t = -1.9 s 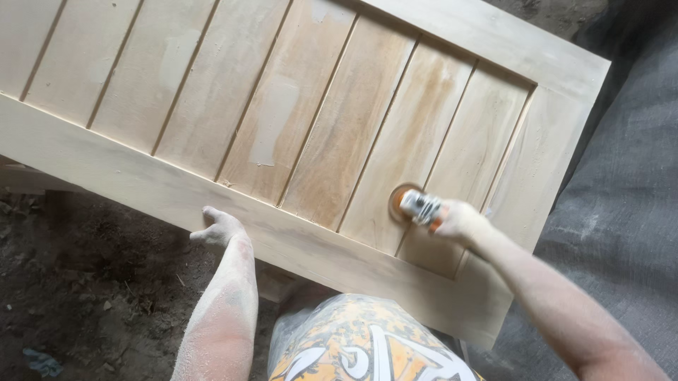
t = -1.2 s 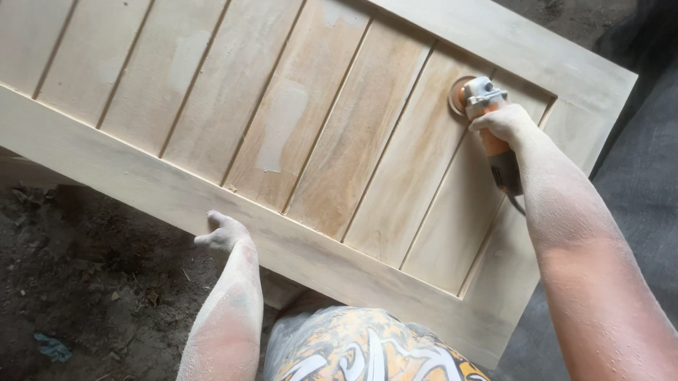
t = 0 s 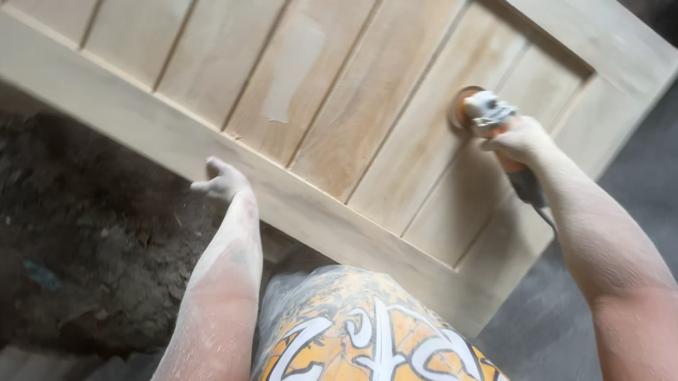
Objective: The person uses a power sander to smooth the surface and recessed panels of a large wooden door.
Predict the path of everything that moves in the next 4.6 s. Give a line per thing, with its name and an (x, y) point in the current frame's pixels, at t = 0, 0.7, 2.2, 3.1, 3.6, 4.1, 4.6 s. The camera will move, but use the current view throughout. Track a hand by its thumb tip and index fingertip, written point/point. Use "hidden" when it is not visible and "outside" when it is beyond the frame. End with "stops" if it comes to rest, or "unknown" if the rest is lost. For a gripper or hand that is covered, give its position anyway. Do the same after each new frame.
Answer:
orange and black corded power sander: (498, 133) (493, 125) (420, 238) (461, 116) (505, 97) (426, 195) (454, 159)
right hand: (483, 149)/(498, 132) (479, 136)/(492, 124) (411, 260)/(422, 240) (444, 137)/(454, 116) (481, 102)/(489, 89) (416, 213)/(422, 195) (447, 181)/(454, 162)

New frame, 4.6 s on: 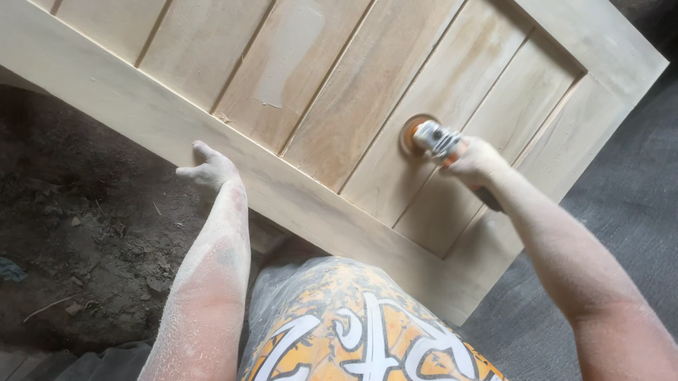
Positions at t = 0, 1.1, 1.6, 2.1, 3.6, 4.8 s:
orange and black corded power sander: (449, 151) (440, 159) (415, 222) (490, 132) (499, 119) (493, 110)
right hand: (441, 173)/(448, 154) (427, 175)/(426, 147) (411, 236)/(417, 213) (474, 146)/(488, 133) (482, 130)/(495, 123) (473, 121)/(483, 113)

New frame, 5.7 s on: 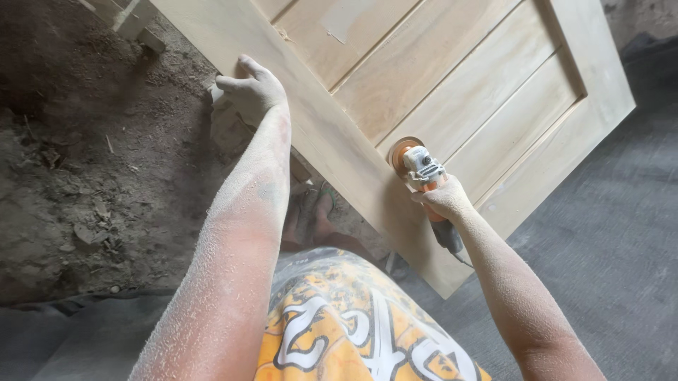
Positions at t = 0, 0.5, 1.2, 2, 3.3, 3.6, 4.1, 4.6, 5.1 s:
orange and black corded power sander: (429, 185) (440, 152) (538, 57) (428, 172) (587, 73) (575, 42) (591, 68) outside outside
left hand: (241, 61)/(227, 80) (240, 62)/(215, 79) (243, 57)/(221, 76) (289, 109)/(248, 111) (386, 204)/(365, 199) (379, 201)/(362, 198) (501, 194)/(492, 197) (600, 167)/(584, 165) (600, 160)/(578, 169)
right hand: (414, 198)/(423, 184) (425, 163)/(434, 146) (521, 62)/(526, 39) (418, 187)/(424, 167) (571, 85)/(570, 75) (559, 54)/(558, 39) (582, 87)/(578, 71) outside outside

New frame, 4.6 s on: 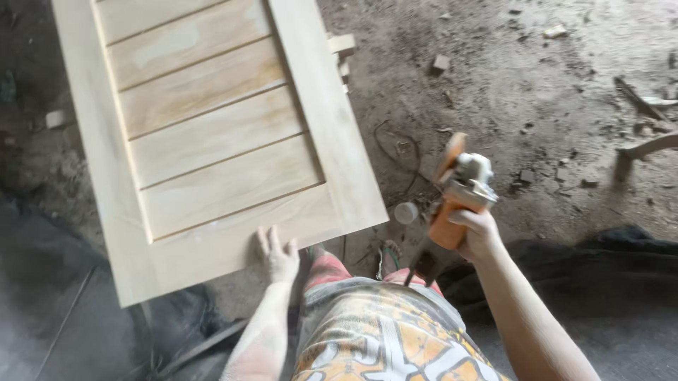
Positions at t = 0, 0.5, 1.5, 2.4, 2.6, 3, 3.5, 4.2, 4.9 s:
orange and black corded power sander: (457, 212) (570, 270) (411, 43) outside outside outside outside (253, 26) (280, 61)
left hand: (294, 240)/(272, 225) (284, 227)/(255, 221) (269, 196)/(240, 205) outside outside outside (398, 100)/(395, 109) (362, 98)/(360, 109) (377, 175)/(377, 167)
right hand: (453, 217)/(445, 197) (582, 258)/(569, 243) (412, 39)/(399, 41) outside outside outside outside (267, 21)/(257, 31) (292, 59)/(284, 65)

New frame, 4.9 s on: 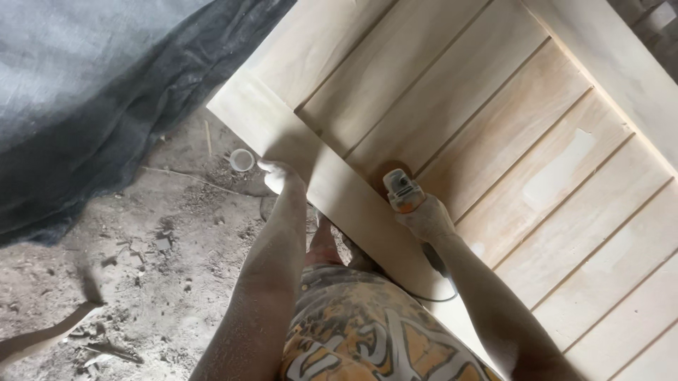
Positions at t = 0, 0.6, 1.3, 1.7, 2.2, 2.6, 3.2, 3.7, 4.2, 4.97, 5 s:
orange and black corded power sander: (410, 206) (377, 165) (394, 156) (349, 132) (363, 103) (348, 114) (410, 64) (369, 107) (441, 36) (391, 79) (395, 76)
left hand: (265, 155)/(275, 166) (258, 155)/(287, 160) (258, 153)/(283, 156) (257, 154)/(276, 156) (256, 154)/(270, 155) (256, 153)/(272, 154) (255, 152)/(271, 154) (256, 151)/(273, 153) (259, 154)/(272, 158) (264, 157)/(280, 168) (265, 159)/(281, 172)
right hand: (397, 214)/(406, 206) (362, 176)/(380, 167) (379, 166)/(393, 160) (336, 147)/(352, 139) (351, 117)/(366, 105) (335, 129)/(351, 118) (390, 71)/(404, 58) (359, 120)/(369, 108) (421, 40)/(439, 26) (384, 94)/(397, 80) (386, 93)/(400, 80)

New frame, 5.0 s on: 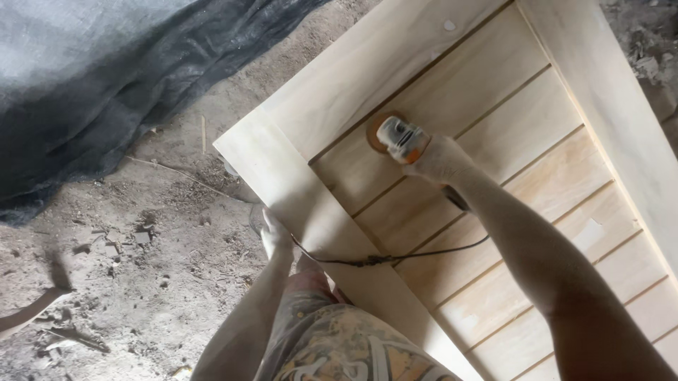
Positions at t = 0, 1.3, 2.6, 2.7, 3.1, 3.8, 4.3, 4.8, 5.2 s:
orange and black corded power sander: (416, 153) (440, 290) (409, 266) (403, 260) (391, 251) (450, 264) (429, 287) (442, 261) (502, 233)
left hand: (267, 209)/(281, 219) (262, 247)/(276, 241) (286, 219)/(273, 225) (276, 216)/(278, 223) (272, 220)/(287, 225) (278, 216)/(270, 222) (291, 226)/(269, 224) (277, 219)/(275, 224) (277, 215)/(277, 222)
right hand: (405, 172)/(421, 156) (424, 301)/(436, 283) (396, 284)/(412, 264) (393, 278)/(408, 259) (382, 269)/(398, 257) (435, 277)/(450, 264) (415, 298)/(428, 286) (428, 274)/(441, 263) (478, 230)/(489, 223)

